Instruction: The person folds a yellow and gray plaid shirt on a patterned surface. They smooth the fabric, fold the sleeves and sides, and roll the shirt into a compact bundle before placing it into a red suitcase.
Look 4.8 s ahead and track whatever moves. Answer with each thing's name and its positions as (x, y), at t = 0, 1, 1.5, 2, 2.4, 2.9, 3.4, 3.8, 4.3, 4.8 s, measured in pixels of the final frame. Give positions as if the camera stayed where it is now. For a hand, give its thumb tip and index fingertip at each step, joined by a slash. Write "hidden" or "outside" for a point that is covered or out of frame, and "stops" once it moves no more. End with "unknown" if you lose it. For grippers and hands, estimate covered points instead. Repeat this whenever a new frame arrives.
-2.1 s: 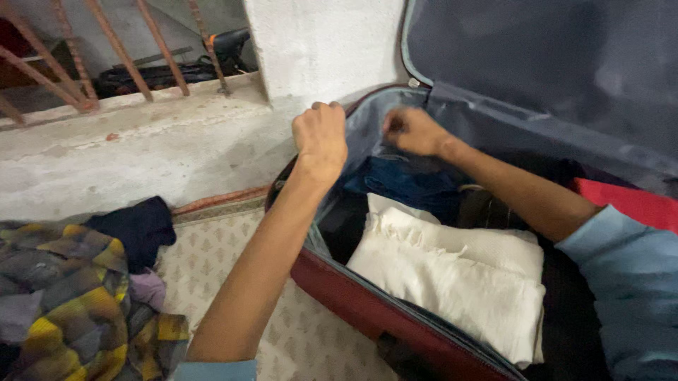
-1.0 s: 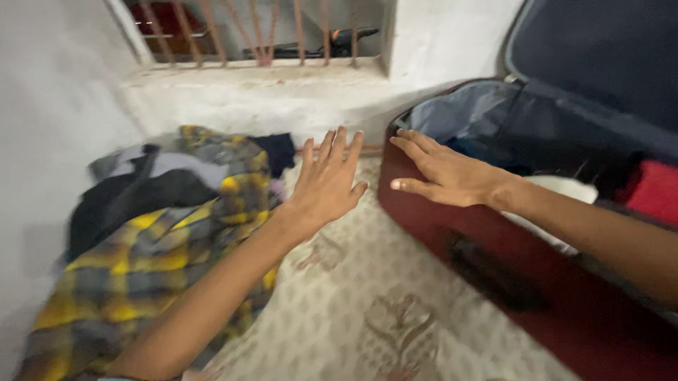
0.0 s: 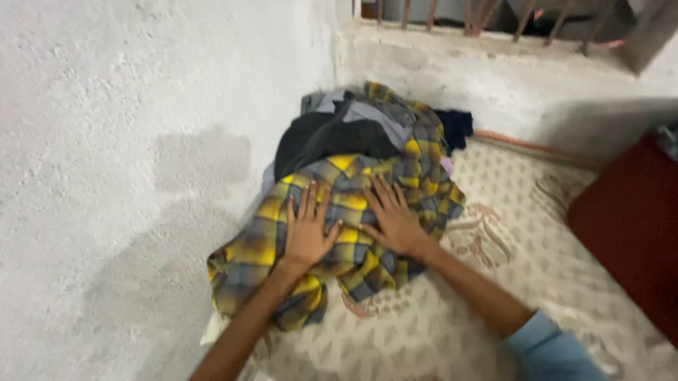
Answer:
yellow and gray plaid shirt: (339, 222) (344, 230) (352, 240) (614, 361) (524, 261) (471, 273) (464, 275) (454, 273) (469, 280) (520, 279)
left hand: (341, 221)/(326, 186) (331, 217)/(333, 192) (348, 223)/(346, 205) (615, 287)/(619, 263) (541, 168)/(543, 167) (507, 228)/(500, 195) (527, 149)/(499, 108) (545, 225)/(519, 168) (494, 298)/(499, 235) (403, 234)/(406, 213)
right hand: (359, 225)/(366, 185) (375, 213)/(379, 200) (390, 211)/(398, 203) outside outside (514, 281)/(534, 245) (516, 286)/(534, 254) (510, 285)/(529, 253) (526, 286)/(528, 256) outside

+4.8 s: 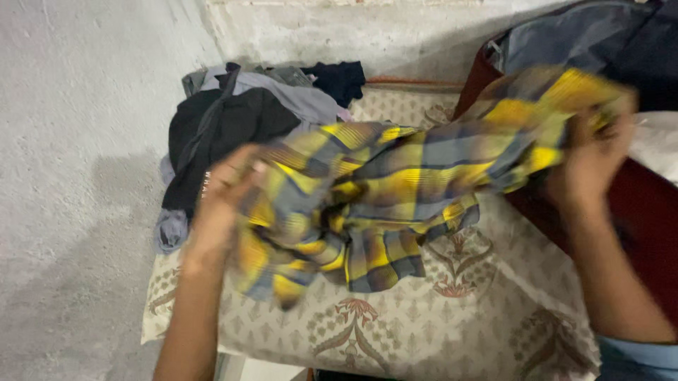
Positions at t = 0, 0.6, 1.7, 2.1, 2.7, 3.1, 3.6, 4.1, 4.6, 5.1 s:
yellow and gray plaid shirt: (397, 185) (340, 195) (339, 234) (346, 261) (368, 252) (339, 238) (350, 248) (356, 254) (344, 248) (362, 278)
left hand: (263, 169)/(266, 151) (325, 241)/(305, 187) (346, 310)/(364, 282) (345, 331)/(359, 297) (275, 174)/(253, 165) (273, 176)/(263, 149) (231, 246)/(222, 222) (196, 262)/(184, 246) (175, 267)/(169, 250) (200, 353)/(195, 319)
right hand: (581, 111)/(603, 95) (429, 215)/(447, 175) (440, 248)/(437, 239) (518, 317)/(502, 295) (518, 176)/(534, 147) (457, 156)/(467, 125) (476, 219)/(474, 213) (516, 229)/(535, 191) (530, 276)/(545, 237) (558, 306)/(563, 270)

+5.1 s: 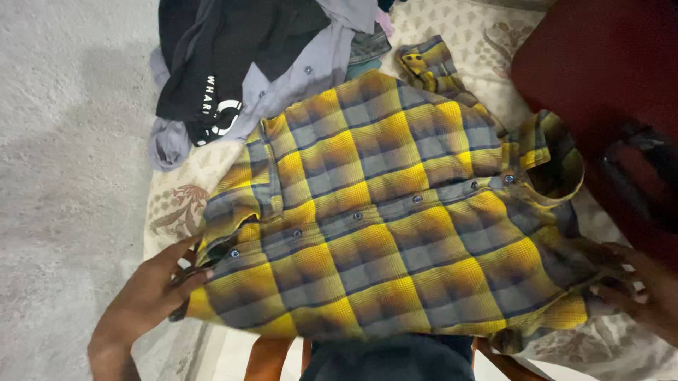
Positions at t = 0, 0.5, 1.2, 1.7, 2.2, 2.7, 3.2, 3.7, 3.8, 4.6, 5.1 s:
yellow and gray plaid shirt: (387, 222) (384, 217) (377, 217) (371, 217) (366, 227) (365, 215) (372, 216) (362, 214) (363, 216) (359, 206) (373, 214)
left hand: (207, 278)/(202, 242) (222, 256)/(197, 203) (159, 171)/(158, 163) (191, 163)/(175, 146) (393, 140)/(394, 114) (390, 158)/(400, 128) (378, 136)/(372, 106) (374, 132)/(380, 111) (374, 134)/(381, 114) (365, 93)/(358, 62) (345, 26)/(348, 2)
right hand: (594, 278)/(611, 241) (510, 228)/(523, 182) (513, 218)/(522, 177) (492, 186)/(503, 144) (445, 96)/(452, 92) unknown

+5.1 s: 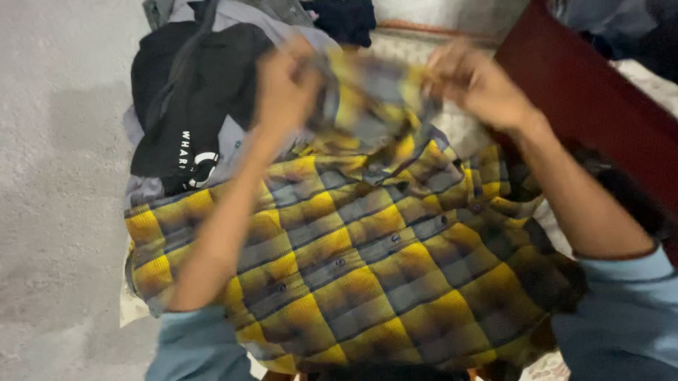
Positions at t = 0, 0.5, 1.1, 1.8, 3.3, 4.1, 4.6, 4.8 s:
yellow and gray plaid shirt: (355, 254) (354, 257) (359, 235) (358, 230) (363, 234) (359, 237) (359, 241) (353, 240)
left hand: (313, 81)/(315, 60) (264, 105)/(252, 65) (394, 76)/(392, 69) (392, 102)/(400, 84) (544, 349)/(537, 339) outside/(541, 339) outside/(548, 293) outside/(593, 341)
right hand: (435, 97)/(435, 79) (464, 165)/(466, 128) (483, 127)/(484, 103) (472, 153)/(478, 121) (608, 264)/(596, 257) outside (621, 308)/(617, 252) (620, 297)/(611, 249)

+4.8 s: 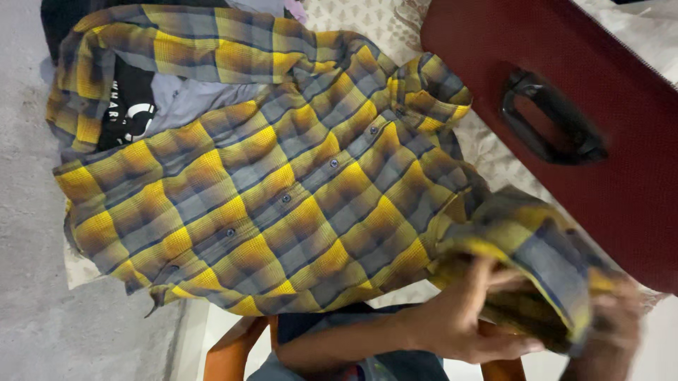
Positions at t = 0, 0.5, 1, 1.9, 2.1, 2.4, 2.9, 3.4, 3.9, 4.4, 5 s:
yellow and gray plaid shirt: (291, 190) (296, 199) (294, 182) (286, 181) (287, 188) (298, 189) (295, 195) (296, 199) (300, 202) (295, 203) (279, 183)
left hand: (520, 345)/(512, 254) (432, 273)/(454, 208) (214, 269)/(238, 197) (329, 304)/(341, 275) (256, 227)/(282, 193) (236, 195)/(262, 172) (181, 314)/(193, 298) (261, 334)/(270, 319) (251, 350)/(256, 334) (260, 329)/(253, 315) (98, 218)/(82, 204)
right hand: (543, 215)/(539, 173) (530, 194)/(508, 169) (473, 188)/(471, 163) (494, 178)/(491, 170) (488, 185)/(479, 171) (493, 178)/(488, 173) (497, 175)/(497, 173) (452, 260)/(461, 232) (520, 246)/(517, 244) (502, 232)/(515, 200) (431, 113)/(421, 81)

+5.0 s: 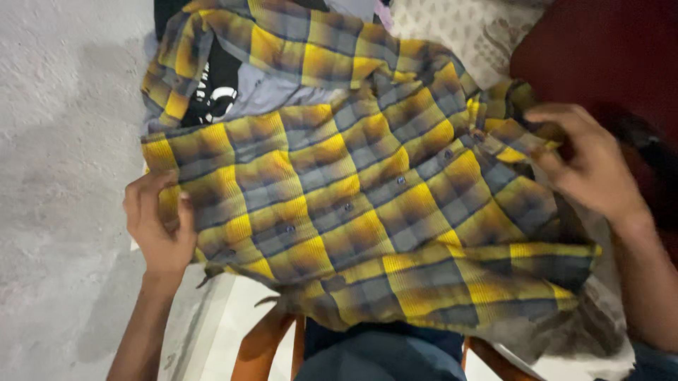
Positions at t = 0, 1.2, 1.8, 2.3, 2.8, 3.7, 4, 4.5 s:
yellow and gray plaid shirt: (360, 196) (352, 188) (360, 210) (369, 159) (367, 149) (345, 122) (354, 122) (420, 159)
left hand: (184, 195)/(174, 180) (125, 58)/(121, 46) outside unknown
right hand: (536, 152)/(532, 117) (452, 25)/(461, 13) (426, 73)/(445, 40) outside (412, 19)/outside (460, 191)/(455, 148) (480, 162)/(475, 145) (568, 209)/(571, 182)

